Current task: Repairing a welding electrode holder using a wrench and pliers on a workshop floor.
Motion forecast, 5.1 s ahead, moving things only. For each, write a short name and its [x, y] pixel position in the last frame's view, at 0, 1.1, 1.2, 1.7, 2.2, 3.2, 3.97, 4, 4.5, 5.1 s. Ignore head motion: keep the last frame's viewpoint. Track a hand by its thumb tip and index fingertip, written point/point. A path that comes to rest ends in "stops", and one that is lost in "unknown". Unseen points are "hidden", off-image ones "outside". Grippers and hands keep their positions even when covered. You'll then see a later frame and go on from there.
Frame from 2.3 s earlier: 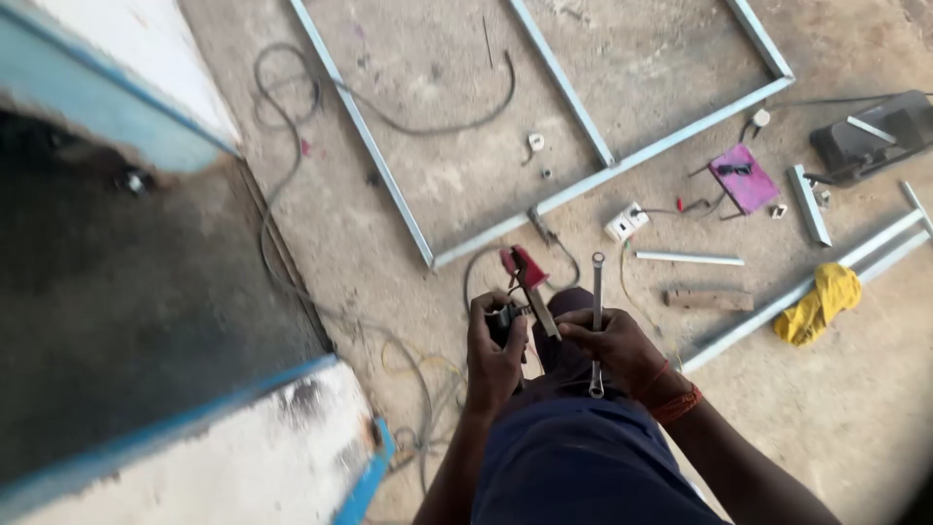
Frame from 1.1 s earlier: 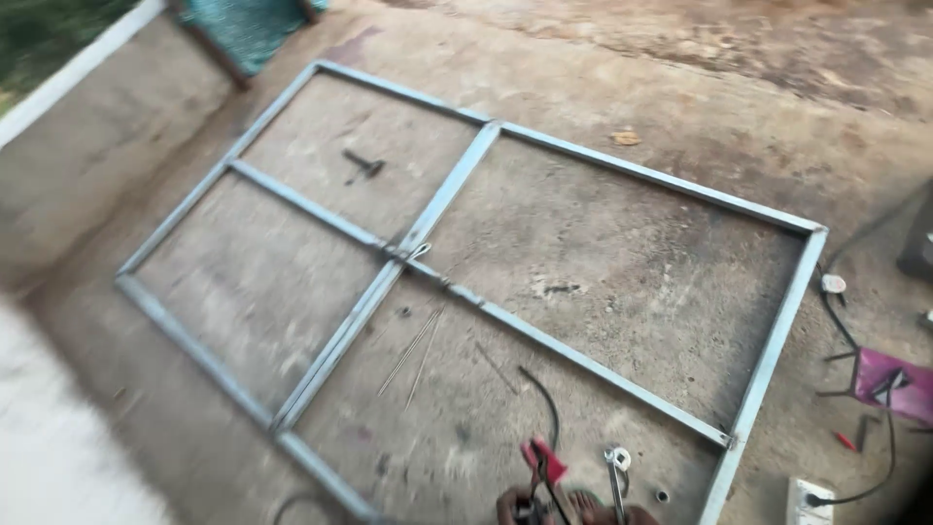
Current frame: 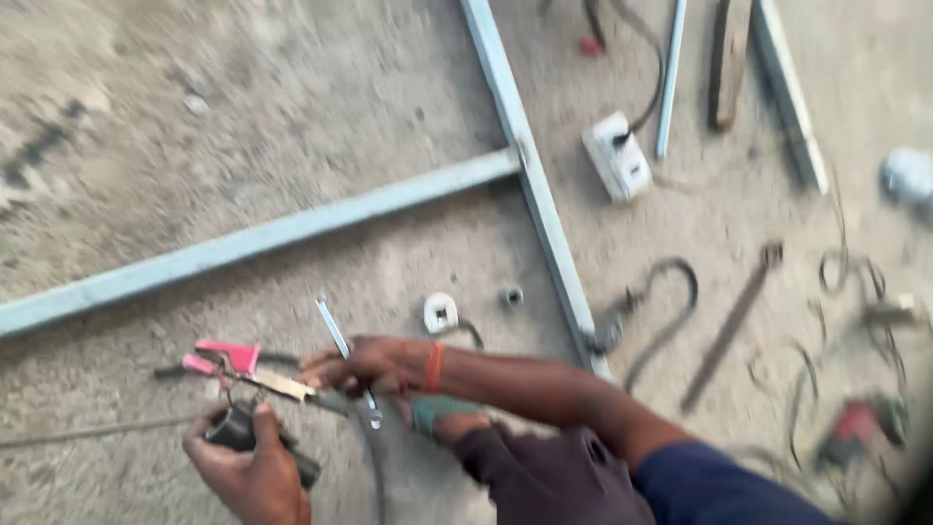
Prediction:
pink-jawed welding electrode holder: [251, 376] [231, 406] [221, 417] [271, 394] [284, 401] [208, 455] [177, 494] [183, 483] [192, 513] outside
silver ring wrench: [347, 360] [329, 362] [326, 360] [360, 325] stops
black plastic handle sleeve: [262, 445] [232, 458] [234, 457] [305, 439] [297, 474] hidden hidden hidden [295, 505] [260, 487]
long black welding cable: [373, 459] [373, 459] [373, 459] [373, 459] [373, 459] [373, 459] [373, 459] [373, 459] [381, 495] [367, 495]
left hand: [263, 410]/[222, 414] [241, 443]/[198, 448] [244, 441]/[199, 448] [284, 416]/[257, 419] [287, 452]/[261, 458] [243, 502]/[184, 499] outside outside outside [277, 480]/[251, 487]
right hand: [311, 382]/[302, 377] [304, 401]/[299, 401] [303, 398]/[299, 397] [351, 332]/[340, 317] [326, 407]/[334, 418] [271, 456]/[274, 458] [250, 493]/[242, 484] [248, 469]/[240, 459] [292, 355]/[278, 346] [333, 370]/[313, 366]

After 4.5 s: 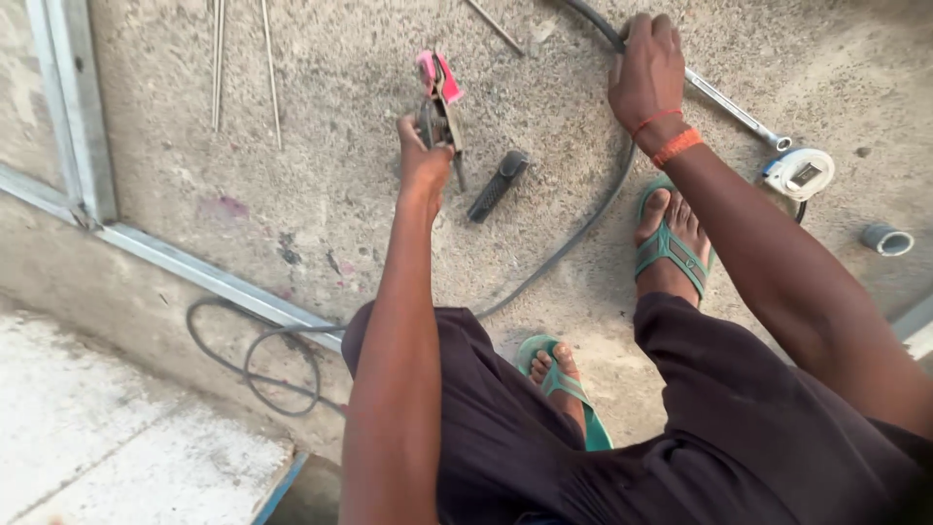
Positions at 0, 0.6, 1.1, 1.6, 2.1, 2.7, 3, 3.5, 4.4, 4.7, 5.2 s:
pink-jawed welding electrode holder: [440, 109] [427, 120] [427, 120] [427, 120] [427, 120] [426, 123] [451, 117] [491, 76] [526, 122] [523, 104] [528, 84]
black plastic handle sleeve: [497, 185] [492, 145] [497, 40] [592, 115] [544, 350] [491, 291] stops
long black welding cable: [561, 251] [595, 241] [598, 254] [609, 247] [609, 222] [609, 198] stops
left hand: [450, 146]/[423, 118] [504, 154]/[484, 138] [485, 36]/[459, 13] [497, 33]/[512, 27] unknown
right hand: [625, 59]/[631, 34] [672, 110]/[660, 86] [653, 142]/[649, 108] [600, 151]/[605, 126] [556, 353]/[545, 343] [554, 192]/[558, 187] [495, 170]/[499, 166] [559, 142]/[535, 151] [555, 162]/[549, 168] [549, 158]/[543, 146] [704, 118]/[720, 99]

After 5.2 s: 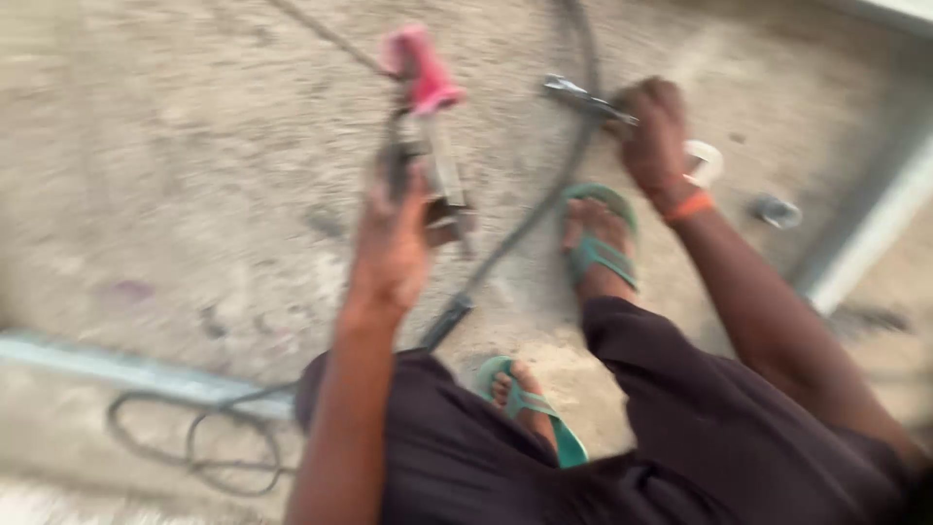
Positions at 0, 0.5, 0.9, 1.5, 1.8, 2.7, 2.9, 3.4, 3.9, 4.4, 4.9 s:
pink-jawed welding electrode holder: [433, 131] [422, 115] [423, 123] [423, 159] [392, 141] [375, 187] [370, 197] [370, 145] [358, 129] [335, 106] [339, 128]
silver ring wrench: [618, 114] [671, 151] [549, 199] [496, 316] [516, 271] [485, 304] [484, 308] [520, 224] [536, 205] [466, 226] [469, 231]
left hand: [409, 168]/[413, 155] [426, 163]/[430, 131] [432, 169]/[418, 156] [393, 200]/[412, 160] [369, 194]/[375, 114] [368, 233]/[371, 151] [325, 243]/[367, 178] [342, 193]/[409, 194] [351, 170]/[370, 138] [375, 180]/[369, 103] [381, 203]/[353, 103]
right hand: [606, 128]/[616, 109] [676, 142]/[658, 164] [548, 211]/[526, 170] [498, 305]/[496, 340] [524, 266]/[520, 309] [496, 300]/[503, 354] [491, 302]/[517, 342] [525, 232]/[533, 276] [534, 210]/[522, 233] [466, 237]/[467, 253] [464, 241]/[470, 267]

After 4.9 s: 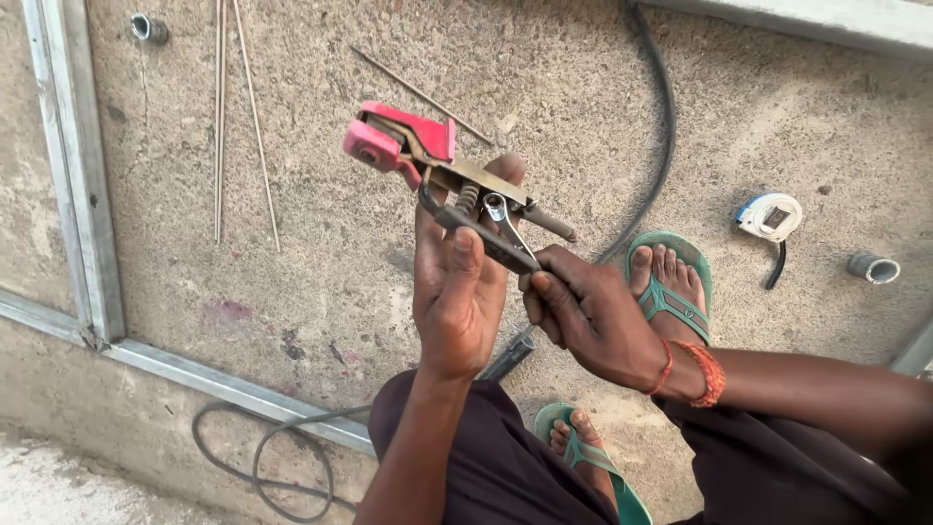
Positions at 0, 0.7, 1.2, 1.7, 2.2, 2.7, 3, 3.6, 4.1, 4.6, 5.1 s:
pink-jawed welding electrode holder: [446, 175] [467, 211] [430, 220] [394, 211] [382, 210] [381, 219] [416, 210] [484, 227] [518, 214] [538, 219] [539, 220]
silver ring wrench: [536, 267] [512, 273] [486, 276] [512, 269] [493, 285] [484, 284] [521, 249] [577, 224] hidden hidden hidden
left hand: [468, 236]/[447, 155] [522, 267]/[469, 181] [489, 260]/[444, 201] [386, 274]/[415, 205] [380, 269]/[401, 192] [392, 273]/[383, 199] [410, 243]/[435, 206] [436, 232]/[487, 210] [507, 218]/[521, 220] [531, 260]/[537, 238] [530, 259]/[541, 234]
right hand: [531, 275]/[535, 301] [515, 289]/[498, 298] [502, 295]/[496, 305] [546, 292]/[538, 282] [498, 292]/[514, 313] [488, 291]/[497, 319] [536, 256]/[536, 263] [581, 228]/[579, 218] [546, 242]/[536, 246] [556, 261]/[542, 257] [557, 272]/[551, 258]

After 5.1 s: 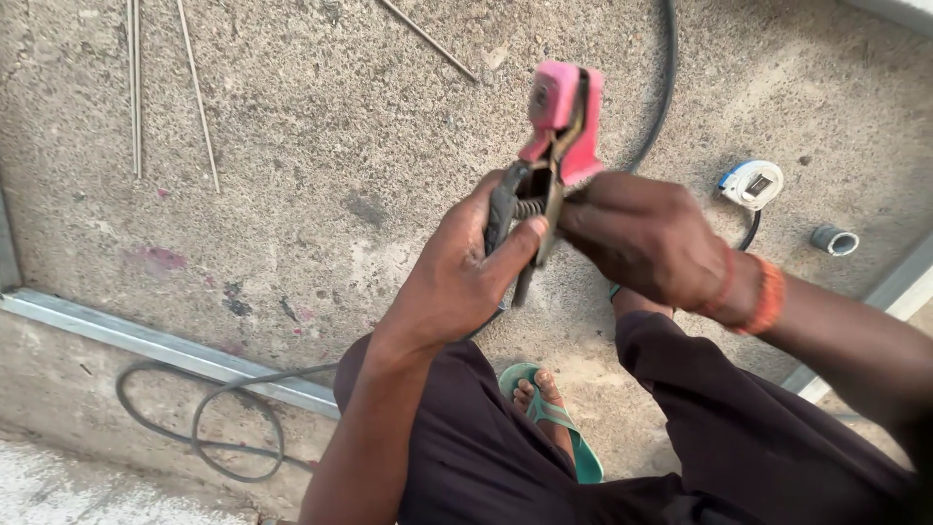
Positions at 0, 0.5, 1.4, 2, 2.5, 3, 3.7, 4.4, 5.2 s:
pink-jawed welding electrode holder: [548, 175] [414, 119] [420, 117] [428, 139] [397, 127] [389, 123] [412, 147] [389, 138] [392, 145]
silver ring wrench: hidden [547, 188] [522, 208] [536, 176] [501, 218] [518, 202] [530, 178] [529, 232] [555, 240]
left hand: [541, 219]/[552, 191] [384, 130]/[441, 107] [403, 137]/[406, 85] [429, 155]/[409, 113] [396, 161]/[395, 99] [403, 155]/[391, 100] [416, 168]/[390, 123] [380, 171]/[394, 110] [380, 162]/[390, 109]
right hand: [560, 236]/[555, 219] [556, 196]/[557, 186] [525, 221]/[517, 197] [561, 176]/[532, 168] [504, 227]/[494, 213] [559, 190]/[533, 187] [559, 178]/[532, 171] [543, 254]/[536, 230] [566, 241]/[553, 225]

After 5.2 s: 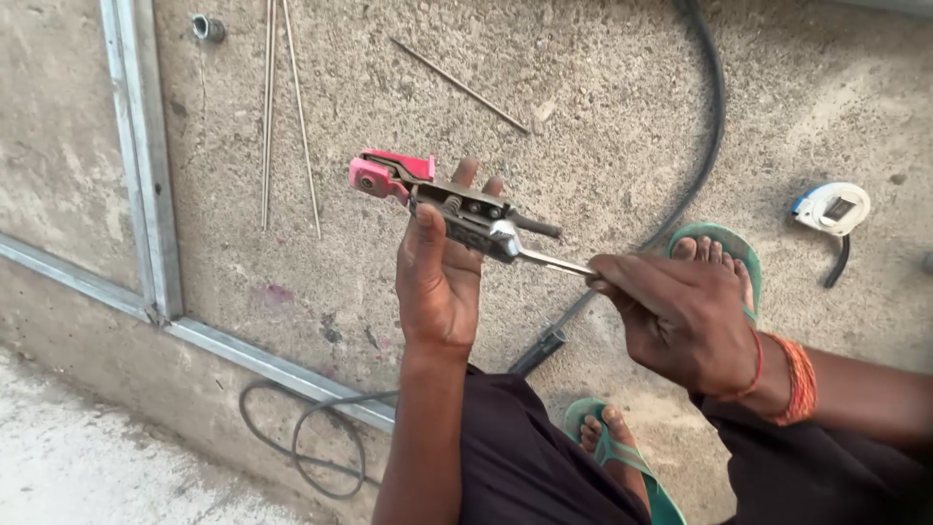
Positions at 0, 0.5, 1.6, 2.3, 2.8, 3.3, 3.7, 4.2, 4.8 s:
pink-jawed welding electrode holder: [440, 198] [446, 205] [431, 163] [431, 175] [493, 194] [488, 188] [458, 203] [505, 208] [513, 208]
silver ring wrench: [586, 271] [557, 254] [535, 223] [539, 233] [573, 228] [592, 247] [575, 233] [581, 235] [593, 240]
left hand: [429, 214]/[441, 169] [424, 228]/[444, 178] [405, 218]/[416, 184] [434, 200]/[437, 160] [500, 215]/[483, 174] [497, 219]/[474, 179] [432, 210]/[470, 178] [512, 237]/[497, 181] [517, 235]/[510, 203]
right hand: [596, 273]/[583, 258] [579, 271]/[568, 261] [563, 264]/[541, 260] [553, 238]/[552, 247] [596, 245]/[581, 223] [633, 279]/[612, 230] [589, 225]/[578, 218] [539, 240]/[536, 234] [544, 251]/[535, 237]

